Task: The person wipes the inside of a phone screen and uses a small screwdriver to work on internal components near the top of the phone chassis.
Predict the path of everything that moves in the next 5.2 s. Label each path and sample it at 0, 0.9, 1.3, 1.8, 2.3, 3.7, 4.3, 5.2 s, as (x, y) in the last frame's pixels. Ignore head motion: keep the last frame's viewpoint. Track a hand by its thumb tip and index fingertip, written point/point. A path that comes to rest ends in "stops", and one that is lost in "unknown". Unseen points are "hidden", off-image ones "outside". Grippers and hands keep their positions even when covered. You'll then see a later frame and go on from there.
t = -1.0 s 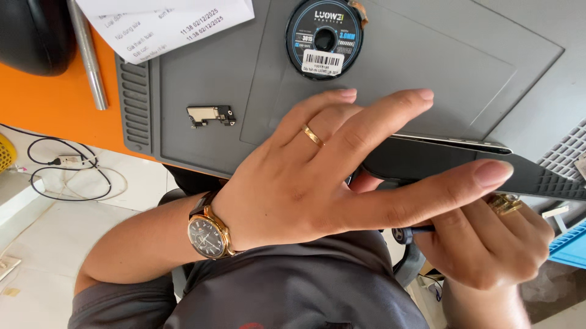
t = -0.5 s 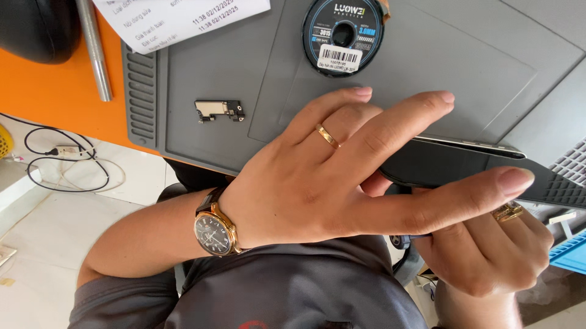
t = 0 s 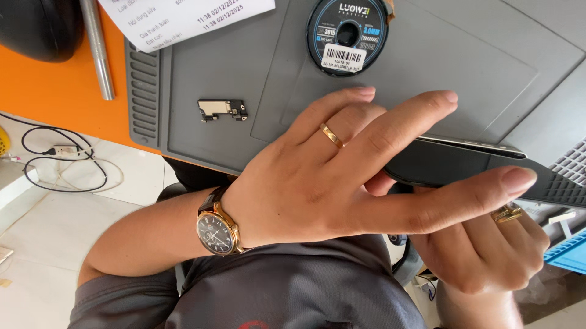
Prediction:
small dark blue screwdriver: (401, 238) (386, 239) (389, 236) (404, 235) (391, 244) (418, 250) (558, 259) (433, 247)
left hand: (339, 177)/(502, 181) (342, 184)/(504, 182) (336, 182)/(507, 181) (385, 163)/(516, 178) (439, 171)/(510, 174) (438, 172)/(440, 122) (385, 140)/(475, 165) (362, 151)/(511, 183)
right hand: (448, 184)/(438, 215) (427, 185)/(424, 204) (428, 185)/(424, 208) (444, 194)/(431, 209) (435, 197)/(440, 236) (417, 222)/(432, 188) (547, 224)/(571, 221) (463, 204)/(455, 185)

